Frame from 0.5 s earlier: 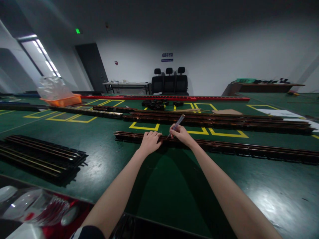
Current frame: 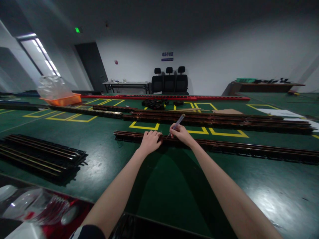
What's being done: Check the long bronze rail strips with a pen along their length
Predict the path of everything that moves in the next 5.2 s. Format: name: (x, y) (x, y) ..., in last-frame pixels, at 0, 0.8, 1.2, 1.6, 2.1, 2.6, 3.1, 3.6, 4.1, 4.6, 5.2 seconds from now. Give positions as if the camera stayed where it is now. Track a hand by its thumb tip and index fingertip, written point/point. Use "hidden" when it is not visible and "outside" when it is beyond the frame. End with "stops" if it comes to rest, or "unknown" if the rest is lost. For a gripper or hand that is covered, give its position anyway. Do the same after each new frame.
long bronze rail strip: (231, 147) (231, 148) (231, 148) (230, 147) (227, 147) (223, 147) stops
left hand: (162, 139)/(161, 136) (162, 139)/(162, 136) (162, 139)/(162, 136) (161, 139)/(161, 136) (157, 139)/(161, 135) (153, 139)/(161, 135) (153, 139)/(160, 135) (157, 139)/(160, 135) (164, 141)/(160, 136) (163, 140)/(161, 136) (160, 140)/(161, 135)

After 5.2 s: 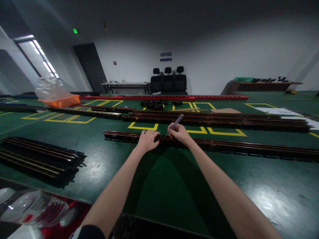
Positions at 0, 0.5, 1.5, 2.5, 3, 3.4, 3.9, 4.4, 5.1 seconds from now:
long bronze rail strip: (219, 146) (216, 145) (212, 145) (212, 145) (212, 145) (212, 145) (210, 145) (209, 145) (205, 145)

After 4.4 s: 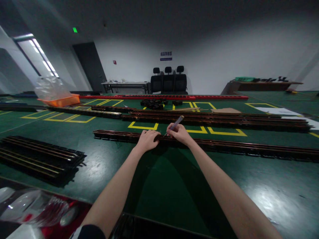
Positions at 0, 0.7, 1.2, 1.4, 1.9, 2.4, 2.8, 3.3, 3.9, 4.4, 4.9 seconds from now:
long bronze rail strip: (209, 145) (206, 144) (206, 144) (206, 144) (206, 144) (206, 144) (206, 144) (205, 144) (205, 144) (203, 144) (200, 143)
left hand: (157, 140)/(161, 136) (154, 139)/(161, 136) (159, 142)/(160, 135) (161, 142)/(160, 136) (162, 142)/(160, 136) (163, 142)/(160, 136) (164, 141)/(160, 136) (163, 141)/(161, 136) (161, 141)/(160, 136) (160, 140)/(160, 135) (156, 139)/(160, 135)

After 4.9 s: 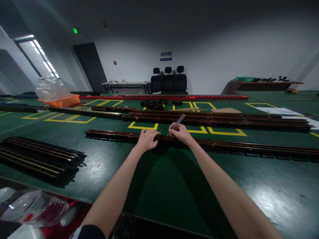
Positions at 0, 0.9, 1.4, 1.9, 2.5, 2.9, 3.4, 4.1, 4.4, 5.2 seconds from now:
long bronze rail strip: (200, 143) (197, 143) (197, 143) (197, 143) (197, 143) (197, 143) (195, 143) (191, 143) stops

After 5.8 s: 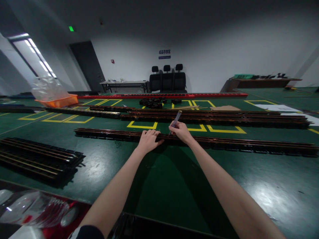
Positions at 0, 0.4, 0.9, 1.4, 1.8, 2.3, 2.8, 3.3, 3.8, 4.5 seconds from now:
long bronze rail strip: (190, 141) (190, 141) (190, 142) (187, 141) (184, 141) stops
left hand: (163, 139)/(160, 134) (162, 139)/(160, 134) (161, 139)/(161, 135) (158, 138)/(161, 133) (156, 137)/(161, 133) (153, 138)/(161, 134) (159, 139)/(161, 133) (162, 140)/(160, 134) stops

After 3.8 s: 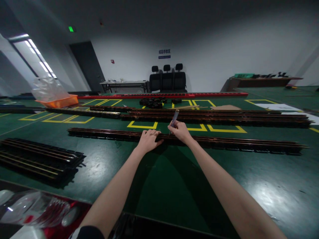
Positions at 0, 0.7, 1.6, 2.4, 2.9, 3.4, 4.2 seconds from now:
long bronze rail strip: (181, 140) (182, 140) (182, 140) (183, 139) (176, 139) (173, 139) (170, 138)
left hand: (162, 139)/(160, 134) (163, 139)/(161, 134) (163, 139)/(160, 134) (161, 138)/(161, 134) (158, 137)/(161, 133) (156, 137)/(161, 133) (154, 137)/(161, 133)

